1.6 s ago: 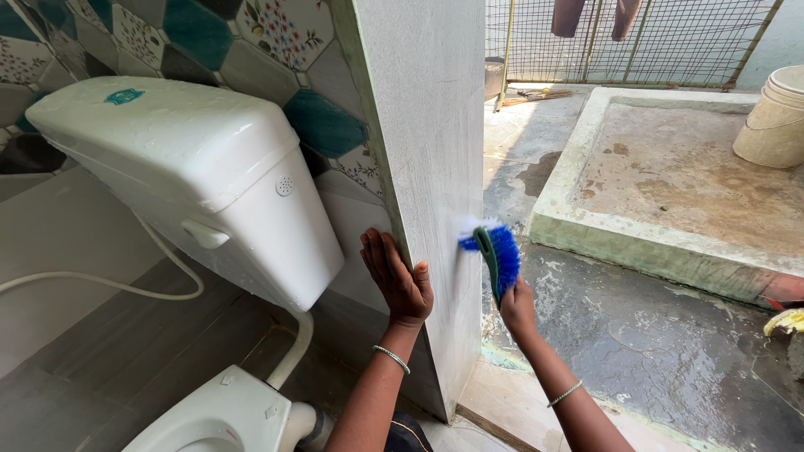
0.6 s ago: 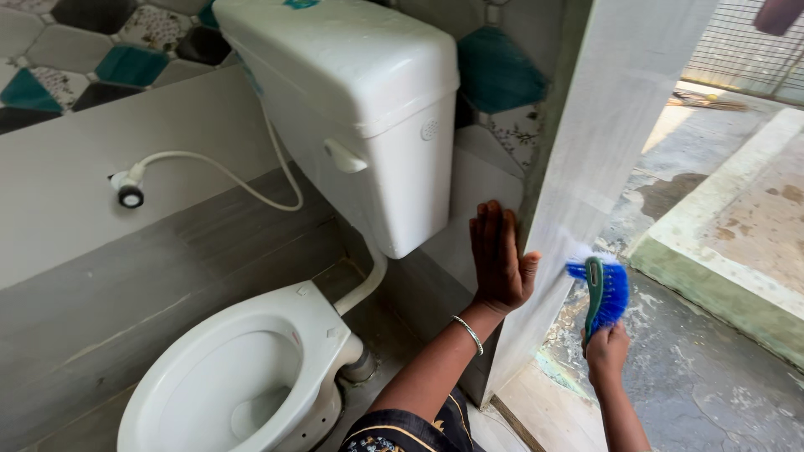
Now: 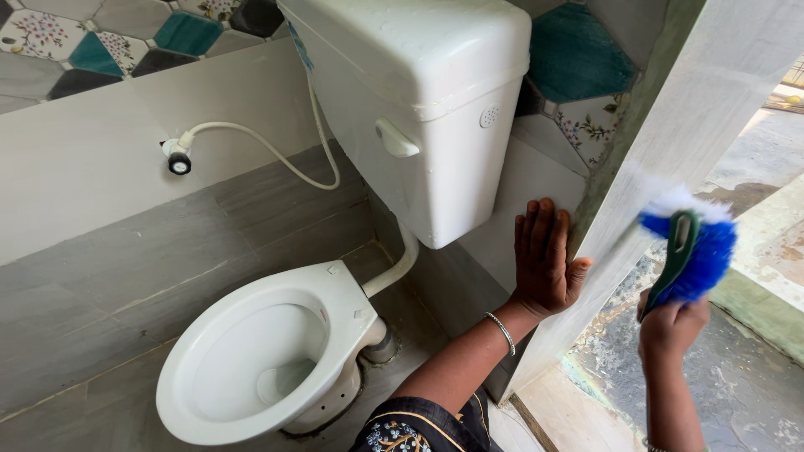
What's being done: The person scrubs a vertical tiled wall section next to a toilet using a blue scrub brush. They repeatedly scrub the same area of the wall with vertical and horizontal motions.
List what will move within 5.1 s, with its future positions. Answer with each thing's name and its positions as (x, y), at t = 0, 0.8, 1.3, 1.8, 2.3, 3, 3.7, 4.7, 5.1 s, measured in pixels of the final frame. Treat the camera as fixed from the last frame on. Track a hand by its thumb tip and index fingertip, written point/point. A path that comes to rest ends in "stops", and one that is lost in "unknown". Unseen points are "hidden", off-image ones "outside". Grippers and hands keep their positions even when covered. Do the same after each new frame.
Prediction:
blue scrub brush with green handle: (687, 254) (677, 255) (686, 250) (631, 313) (675, 214) (666, 245) (640, 302) (709, 231) (638, 331)
left hand: (587, 259)/(561, 212) (588, 261)/(563, 212) (589, 262)/(564, 213) (592, 263)/(565, 215) (584, 270)/(556, 219) stops
right hand: (689, 277)/(669, 269) (682, 280)/(666, 269) (696, 274)/(679, 264) (636, 332)/(637, 306) (682, 252)/(669, 235) (676, 279)/(664, 268) (649, 329)/(639, 320) (708, 265)/(692, 253) (646, 358)/(637, 351)

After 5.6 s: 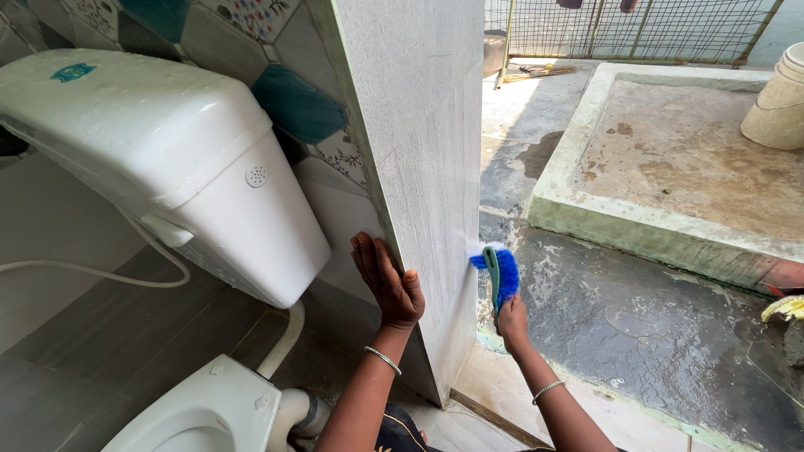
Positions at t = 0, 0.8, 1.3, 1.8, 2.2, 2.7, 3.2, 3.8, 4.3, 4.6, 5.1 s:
blue scrub brush with green handle: (498, 272) (467, 346) (463, 344) (466, 369) (474, 328) (484, 328) (475, 365) (490, 341) (492, 323) (486, 351) (476, 361)
left hand: (411, 272)/(376, 240) (413, 276)/(377, 244) (414, 279)/(377, 248) (413, 278)/(375, 248) (412, 279)/(374, 249) (420, 278)/(377, 250) (429, 269)/(374, 249) (426, 277)/(380, 264) (427, 285)/(387, 270) (423, 279)/(375, 267) (416, 286)/(372, 273)
right hand: (507, 294)/(501, 297) (470, 375)/(460, 361) (468, 369)/(455, 359) (470, 391)/(461, 391) (480, 355)/(468, 346) (491, 342)/(479, 347) (481, 377)/(473, 382) (493, 358)/(484, 360) (494, 344)/(485, 338) (490, 363)/(486, 369) (482, 375)/(475, 382)

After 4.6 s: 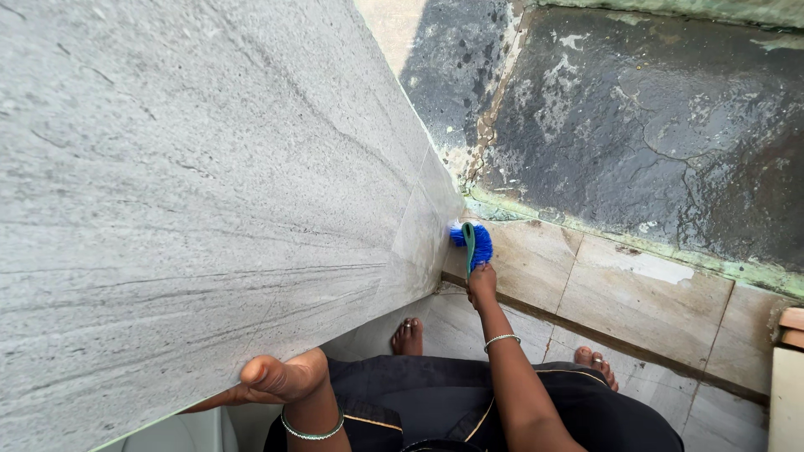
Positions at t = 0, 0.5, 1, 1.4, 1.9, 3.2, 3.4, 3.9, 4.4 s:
blue scrub brush with green handle: (474, 245) (464, 257) (452, 260) (433, 275) (428, 292) (443, 303) (444, 265) (452, 270) (462, 253)
left hand: (259, 364)/(152, 387) (263, 362)/(164, 380) (249, 371)/(136, 367) (235, 388)/(108, 375) (228, 394)/(103, 379) (242, 391)/(118, 377) (250, 373)/(131, 364) (260, 350)/(157, 363) (269, 366)/(183, 376)
right hand: (480, 259)/(475, 267) (471, 272)/(465, 281) (455, 284)/(443, 279) (435, 309)/(420, 295) (433, 321)/(416, 312) (445, 324)/(432, 322) (447, 292)/(430, 286) (455, 297)/(444, 292) (463, 282)/(449, 276)

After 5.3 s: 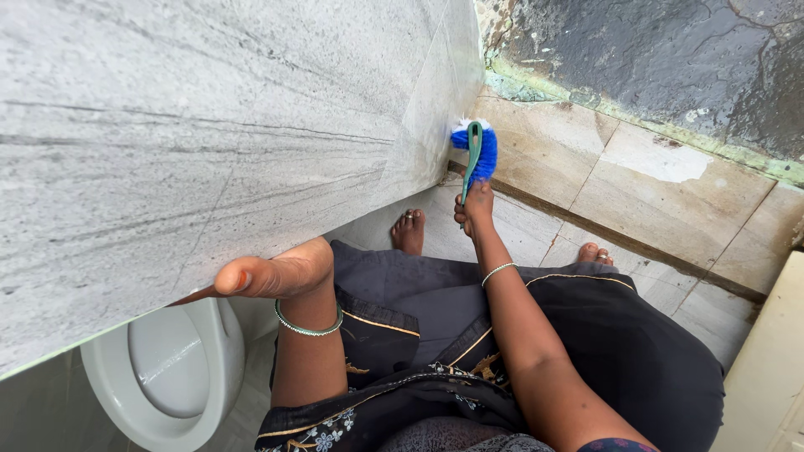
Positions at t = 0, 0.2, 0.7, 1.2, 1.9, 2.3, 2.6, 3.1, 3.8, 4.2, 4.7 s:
blue scrub brush with green handle: (477, 151) (494, 94) (485, 144) (458, 118) (392, 104) (403, 179) (335, 125) (329, 192) hidden (17, 333) hidden
left hand: (280, 247)/(195, 286) (245, 272)/(125, 271) (246, 284)/(137, 273) (239, 278)/(110, 259) (212, 300)/(94, 277) (209, 306)/(96, 274) (212, 299)/(103, 271) (251, 273)/(159, 239) (328, 250)/(265, 231) (328, 246)/(271, 227) (326, 242)/(268, 223)
right hand: (478, 179)/(464, 172) (491, 133)/(473, 121) (492, 163)/(485, 172) (458, 164)/(441, 140) (420, 157)/(404, 133) (433, 212)/(423, 186) (397, 179)/(386, 142) (375, 248)/(370, 211) unknown

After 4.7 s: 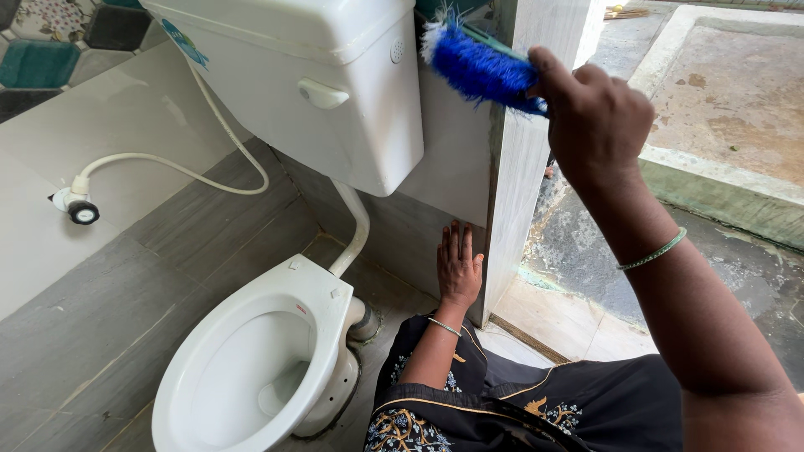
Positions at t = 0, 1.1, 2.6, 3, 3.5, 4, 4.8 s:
blue scrub brush with green handle: (484, 69) (570, 67) (525, 250) (555, 160) (556, 173) (562, 187) (571, 155)
right hand: (540, 76)/(540, 59) (593, 103)/(575, 117) (546, 268)/(542, 272) (568, 183)/(562, 196) (571, 194)/(563, 200) (572, 207)/(555, 207) (581, 179)/(560, 185)

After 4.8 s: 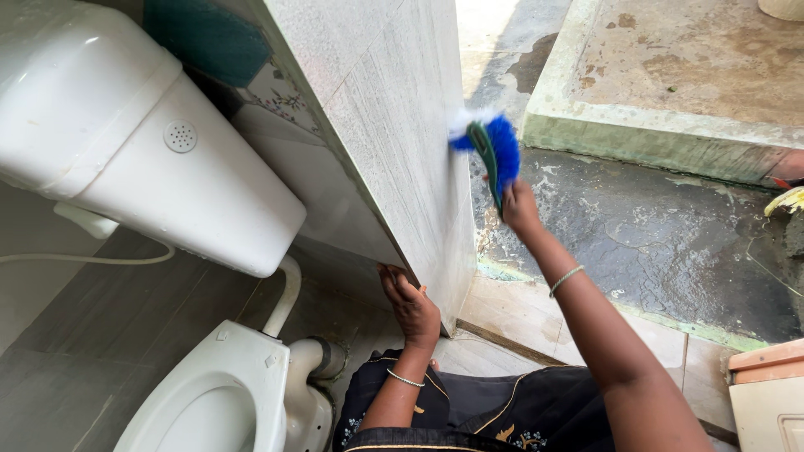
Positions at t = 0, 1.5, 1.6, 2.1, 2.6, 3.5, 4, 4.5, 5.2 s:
blue scrub brush with green handle: (491, 151) (457, 238) (456, 239) (450, 238) (450, 255) (435, 133) (440, 214) (460, 249) (483, 151)
right hand: (505, 176)/(487, 183) (479, 256)/(469, 258) (479, 259)/(469, 258) (469, 260)/(460, 269) (468, 276)/(460, 284) (452, 164)/(432, 165) (459, 234)/(457, 249) (474, 264)/(472, 276) (491, 178)/(473, 180)

